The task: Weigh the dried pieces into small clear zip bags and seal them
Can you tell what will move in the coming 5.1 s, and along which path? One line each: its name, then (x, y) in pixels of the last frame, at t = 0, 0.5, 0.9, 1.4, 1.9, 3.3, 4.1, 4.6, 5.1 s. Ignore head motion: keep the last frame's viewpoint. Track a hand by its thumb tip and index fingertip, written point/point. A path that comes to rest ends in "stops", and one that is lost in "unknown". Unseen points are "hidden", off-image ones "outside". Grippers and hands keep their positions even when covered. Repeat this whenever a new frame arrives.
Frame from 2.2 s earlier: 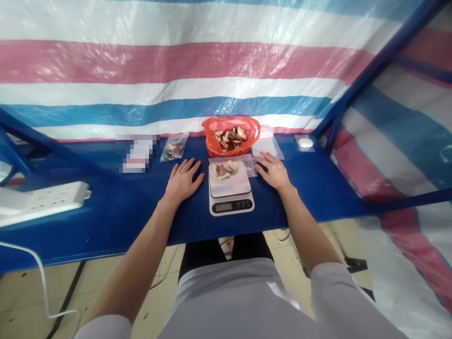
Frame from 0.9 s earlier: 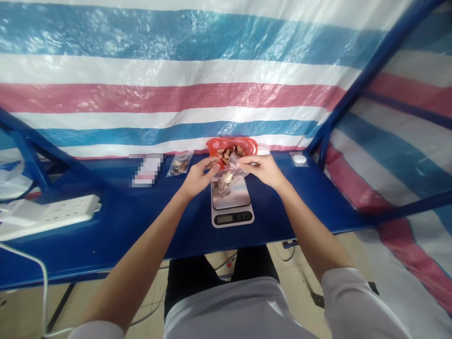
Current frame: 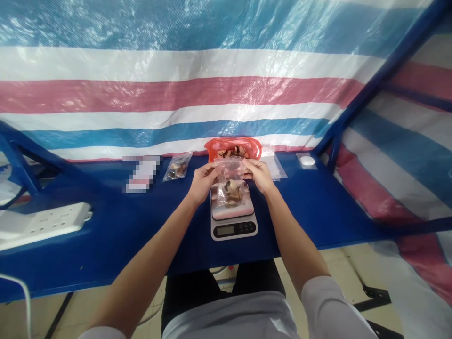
clear zip bag filled with dried pieces: (230, 186) (229, 185) (229, 189) (230, 188) (231, 189) (233, 193) (231, 191) (230, 193) (234, 194)
left hand: (225, 167)/(224, 169) (217, 165)/(217, 169) (216, 168)/(215, 170) (217, 169)/(216, 172) (221, 170)/(218, 172) (225, 174)/(225, 174) (226, 171)/(225, 171) (225, 173)/(225, 173) (225, 174)/(224, 179)
right hand: (241, 159)/(239, 163) (238, 162)/(238, 166) (239, 164)/(239, 168) (238, 166)/(238, 170) (237, 167)/(238, 171) (233, 173)/(234, 175) stops

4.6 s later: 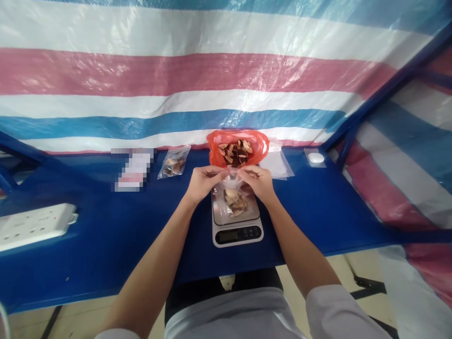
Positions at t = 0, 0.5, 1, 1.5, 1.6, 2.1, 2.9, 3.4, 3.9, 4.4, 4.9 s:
clear zip bag filled with dried pieces: (234, 195) (238, 196) (238, 197) (233, 194) (231, 194) (195, 183) (187, 164) (190, 160) (196, 158) stops
left hand: (229, 173)/(227, 171) (229, 174)/(227, 179) (228, 173)/(227, 173) (222, 171)/(222, 172) (220, 170)/(221, 171) (186, 158)/(189, 160) (181, 170)/(184, 162) (176, 170)/(182, 161) (179, 169)/(182, 161) (197, 174)/(199, 163) (203, 175)/(205, 165)
right hand: (238, 171)/(239, 172) (237, 173)/(236, 173) (237, 173)/(235, 173) (240, 172)/(236, 176) (239, 172)/(235, 177) (205, 162)/(203, 162) (189, 152)/(185, 149) (190, 172)/(187, 161) (189, 171)/(184, 162) (234, 170)/(227, 161) (266, 172)/(263, 164)

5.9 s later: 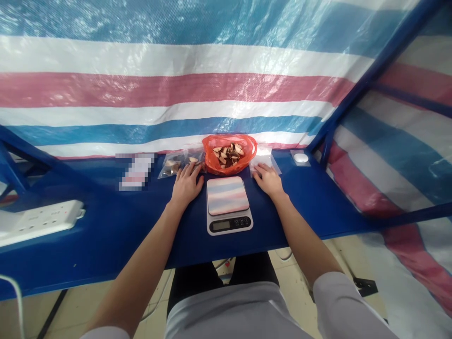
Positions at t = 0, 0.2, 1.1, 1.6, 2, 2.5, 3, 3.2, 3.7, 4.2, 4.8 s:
small clear zip bag: hidden hidden (265, 159) (244, 160) (231, 159) (219, 160) (208, 173) (208, 176) (214, 174) (220, 178) (219, 181)
left hand: (202, 177)/(202, 166) (202, 176)/(202, 166) (232, 167)/(237, 169) (225, 155)/(230, 158) (218, 148)/(216, 151) (214, 148)/(206, 151) (211, 163)/(209, 162) (211, 164)/(206, 166) (214, 158)/(212, 166) (219, 162)/(219, 168) (211, 171)/(211, 172)
right hand: (255, 173)/(253, 167) (256, 171)/(253, 169) (275, 144)/(270, 148) (256, 153)/(251, 156) (247, 163)/(243, 165) (248, 152)/(239, 154) (217, 160)/(217, 155) (215, 166)/(214, 163) (220, 167)/(219, 165) (221, 169)/(220, 168) (225, 168)/(227, 168)

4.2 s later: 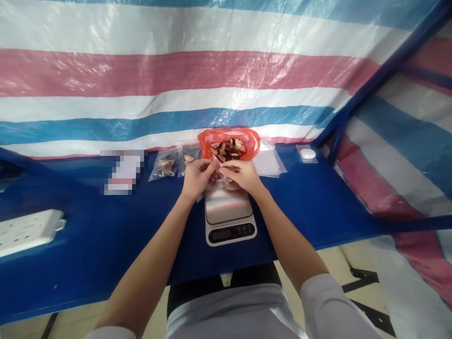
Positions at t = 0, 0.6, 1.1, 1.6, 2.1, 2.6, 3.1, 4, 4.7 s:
small clear zip bag: (220, 181) (218, 183) (221, 175) (221, 175) (217, 171) (215, 175) (218, 171) (219, 166) (211, 164)
left hand: (217, 163)/(217, 169) (209, 172)/(208, 173) (226, 182)/(216, 155) (229, 184)/(218, 153) (228, 180)/(217, 156) (224, 184)/(217, 159) (225, 182)/(218, 158) (232, 169)/(225, 153) (220, 167)/(211, 154)
right hand: (220, 170)/(219, 169) (224, 169)/(227, 169) (224, 170)/(224, 169) (224, 170)/(222, 169) (219, 167)/(216, 164) (216, 177)/(219, 182) (216, 165)/(212, 166) (216, 158)/(213, 161) (233, 151)/(228, 151)

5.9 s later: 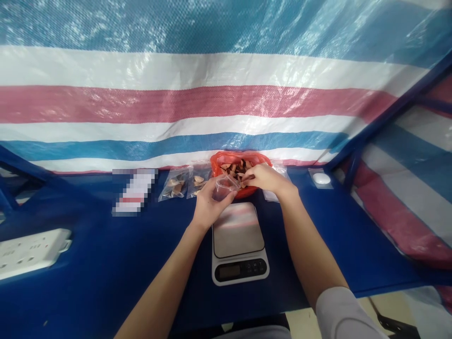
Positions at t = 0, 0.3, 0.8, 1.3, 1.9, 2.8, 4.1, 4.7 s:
brown dried slices: hidden hidden hidden hidden hidden (246, 179) (227, 190) hidden
left hand: (235, 192)/(228, 177) (237, 189)/(230, 175) (233, 190)/(225, 176) (232, 191)/(225, 177) (232, 191)/(225, 178) (232, 192)/(226, 179) (240, 203)/(236, 185) (236, 198)/(227, 176)
right hand: (247, 182)/(240, 184) (242, 180)/(242, 182) (242, 180)/(244, 175) (240, 178)/(247, 176) (249, 180)/(247, 179) (249, 179)/(247, 183) (230, 194)/(224, 197) (233, 189)/(224, 186)

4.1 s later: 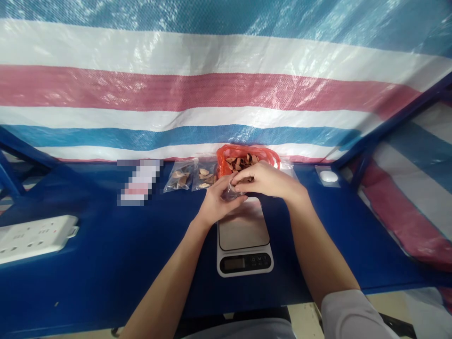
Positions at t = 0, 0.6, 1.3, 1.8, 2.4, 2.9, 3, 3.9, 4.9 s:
pale dried slice with brown rind: hidden hidden hidden hidden (250, 169) (243, 169) (240, 170) (231, 185) (233, 193)
left hand: (247, 197)/(243, 178) (242, 192)/(234, 169) (238, 189)/(230, 168) (240, 189)/(232, 169) (239, 190)/(233, 170) (239, 190)/(233, 171) (240, 190)/(233, 171) (240, 192)/(234, 171) (224, 180)/(228, 170)
right hand: (237, 187)/(231, 190) (240, 182)/(231, 179) (247, 173)/(243, 171) (245, 175)/(243, 173) (246, 173)/(242, 168) (243, 172)/(238, 167) (242, 173)/(235, 167) (237, 185)/(223, 182) (238, 177)/(239, 185)

